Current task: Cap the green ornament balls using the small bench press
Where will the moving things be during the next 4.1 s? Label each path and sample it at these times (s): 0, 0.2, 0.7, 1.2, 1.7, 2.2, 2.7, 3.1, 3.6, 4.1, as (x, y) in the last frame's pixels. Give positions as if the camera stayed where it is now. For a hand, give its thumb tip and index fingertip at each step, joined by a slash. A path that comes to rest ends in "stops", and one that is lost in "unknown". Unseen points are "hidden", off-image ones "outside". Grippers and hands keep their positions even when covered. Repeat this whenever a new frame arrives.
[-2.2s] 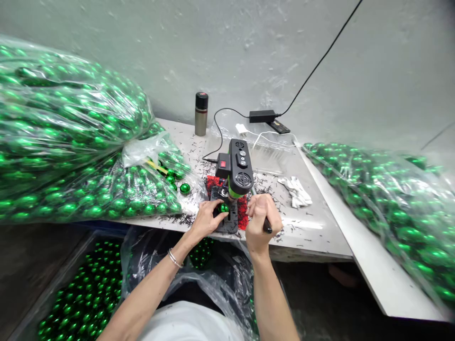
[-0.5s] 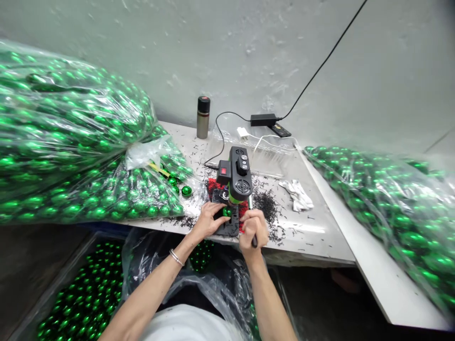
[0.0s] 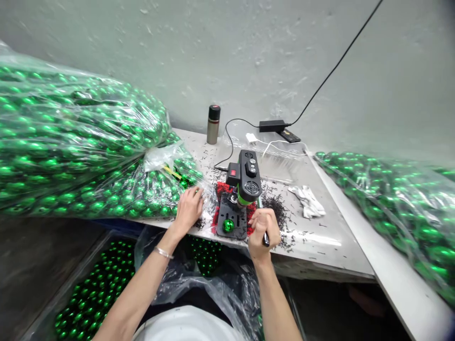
press lever with black grip: (265, 237) (264, 237) (264, 237) (264, 238) (265, 238) (264, 239) (257, 242) (251, 243) (264, 239) (264, 241)
green ornament ball: (203, 194) (206, 195) (211, 197) (216, 207) (226, 211) (235, 215) (236, 215) (235, 216) (223, 226) (223, 226)
left hand: (204, 199)/(207, 194) (206, 193)/(207, 190) (212, 194)/(213, 193) (221, 208)/(220, 202) (229, 211)/(227, 205) (236, 219)/(235, 209) (237, 219)/(236, 210) (237, 220)/(235, 209) (209, 205)/(212, 197) (199, 186)/(198, 180)
right hand: (261, 218)/(252, 228) (261, 218)/(252, 229) (260, 219)/(251, 227) (260, 219)/(251, 228) (260, 220)/(251, 228) (260, 220)/(250, 228) (256, 228)/(247, 233) (251, 229)/(243, 234) (263, 220)/(253, 231) (260, 221)/(251, 232)

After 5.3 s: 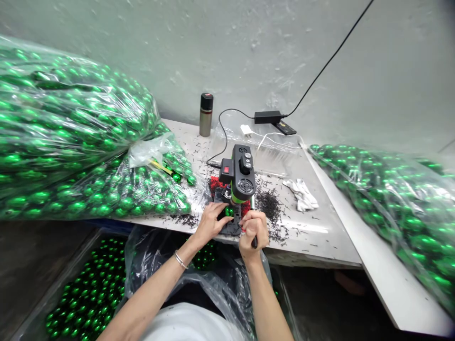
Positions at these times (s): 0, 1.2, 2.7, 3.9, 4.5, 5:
press lever with black grip: (255, 240) (264, 233) (260, 236) (261, 237) (263, 234) (266, 234)
green ornament ball: (229, 211) (211, 224) hidden hidden hidden hidden
left hand: (232, 216)/(230, 205) (186, 192)/(194, 185) (227, 216)/(227, 206) (232, 216)/(231, 206) (191, 182)/(188, 181) (210, 189)/(209, 187)
right hand: (252, 223)/(242, 231) (260, 213)/(249, 224) (257, 217)/(247, 227) (257, 218)/(248, 228) (259, 213)/(248, 224) (261, 211)/(250, 222)

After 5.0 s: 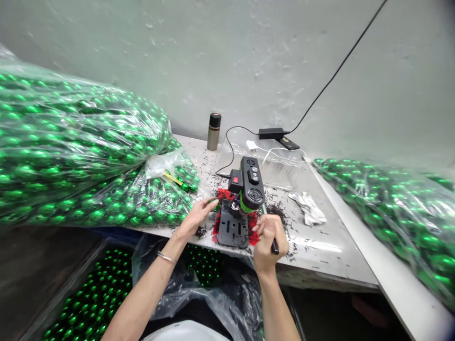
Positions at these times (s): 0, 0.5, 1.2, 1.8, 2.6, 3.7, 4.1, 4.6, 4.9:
press lever with black grip: (274, 245) (279, 241) (274, 248) (261, 253) (260, 254) (266, 251) stops
green ornament ball: hidden hidden hidden hidden hidden hidden (203, 189) (221, 220) (232, 220)
left hand: (218, 200)/(217, 198) (233, 225)/(233, 215) (238, 226)/(237, 216) (239, 229)/(238, 219) (239, 229)/(238, 219) (197, 192)/(195, 189) (206, 190)/(203, 187) (226, 222)/(224, 216) (234, 225)/(234, 215)
right hand: (269, 222)/(259, 233) (271, 218)/(262, 233) (267, 225)/(257, 236) (258, 237)/(249, 244) (259, 240)/(248, 244) (261, 230)/(253, 241) stops

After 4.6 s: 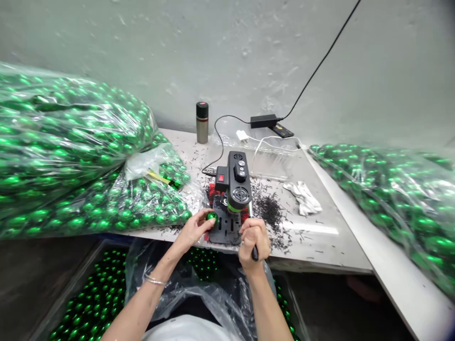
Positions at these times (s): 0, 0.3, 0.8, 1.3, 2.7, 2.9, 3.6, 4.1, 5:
press lever with black grip: (255, 250) (255, 251) (254, 252) (266, 243) (257, 251) (265, 245) (258, 247) stops
green ornament ball: (212, 218) (224, 216) (223, 219) (226, 221) (228, 221) (222, 228) hidden hidden hidden
green ornament ball: hidden hidden hidden hidden hidden hidden hidden (203, 207) (216, 214)
left hand: (216, 220)/(216, 213) (226, 221)/(226, 211) (225, 223)/(224, 213) (227, 224)/(229, 214) (230, 225)/(229, 214) (223, 237)/(224, 224) (185, 187)/(187, 183) (204, 204)/(207, 202) (218, 213)/(219, 205)
right hand: (250, 230)/(242, 242) (251, 231)/(242, 242) (249, 232)/(242, 241) (257, 219)/(250, 237) (253, 231)/(245, 242) (257, 225)/(248, 238) (254, 227)/(243, 237) stops

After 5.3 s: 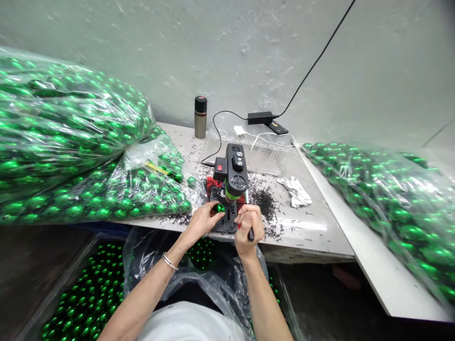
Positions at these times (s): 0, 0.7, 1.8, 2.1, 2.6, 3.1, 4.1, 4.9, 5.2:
green ornament ball: (220, 208) (225, 210) (214, 260) hidden hidden hidden hidden hidden hidden
green ornament ball: (191, 181) (191, 181) (191, 181) (191, 182) (197, 196) (218, 205) (224, 210) (216, 249) hidden
left hand: (223, 213)/(221, 204) (226, 214)/(226, 204) (213, 233)/(210, 216) (193, 185)/(191, 182) (205, 198)/(205, 189) (222, 210)/(219, 200) (227, 214)/(226, 204) (214, 224)/(210, 206) (183, 175)/(181, 170)
right hand: (248, 215)/(238, 224) (244, 221)/(235, 227) (252, 208)/(241, 218) (252, 210)/(240, 218) (250, 212)/(240, 221) (249, 211)/(239, 221) (245, 222)/(236, 227) (253, 207)/(244, 220) (252, 208)/(242, 219)

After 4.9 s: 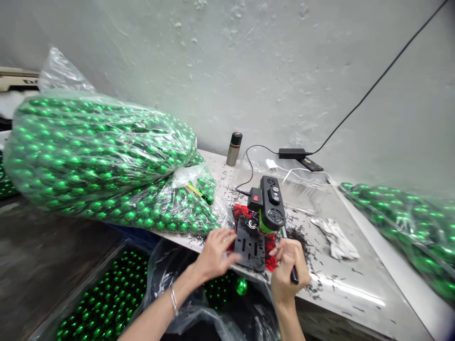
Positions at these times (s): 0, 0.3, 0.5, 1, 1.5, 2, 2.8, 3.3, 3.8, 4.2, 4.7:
press lever with black grip: (294, 273) (292, 272) (291, 272) (290, 275) (289, 275) (294, 273) (280, 279) (272, 274) (302, 264) (301, 265) (297, 272)
green ornament ball: hidden hidden hidden (217, 198) (240, 230) (248, 238) (251, 242) (251, 242) (248, 269) hidden hidden
left hand: (241, 255)/(238, 235) (214, 198)/(212, 193) (216, 200)/(215, 198) (220, 202)/(218, 198) (241, 228)/(240, 224) (250, 243)/(249, 233) (253, 248)/(253, 236) (253, 247)/(252, 236) (248, 278)/(251, 261) (227, 245)/(232, 241) (214, 198)/(213, 191)
right hand: (290, 246)/(279, 258) (288, 247)/(276, 257) (287, 249)/(276, 260) (285, 251)/(275, 263) (283, 251)/(274, 263) (287, 248)/(277, 260) (276, 262)/(266, 266) (273, 261)/(263, 264) (294, 239)/(282, 255) (290, 245)/(281, 246) (289, 249)/(276, 255)

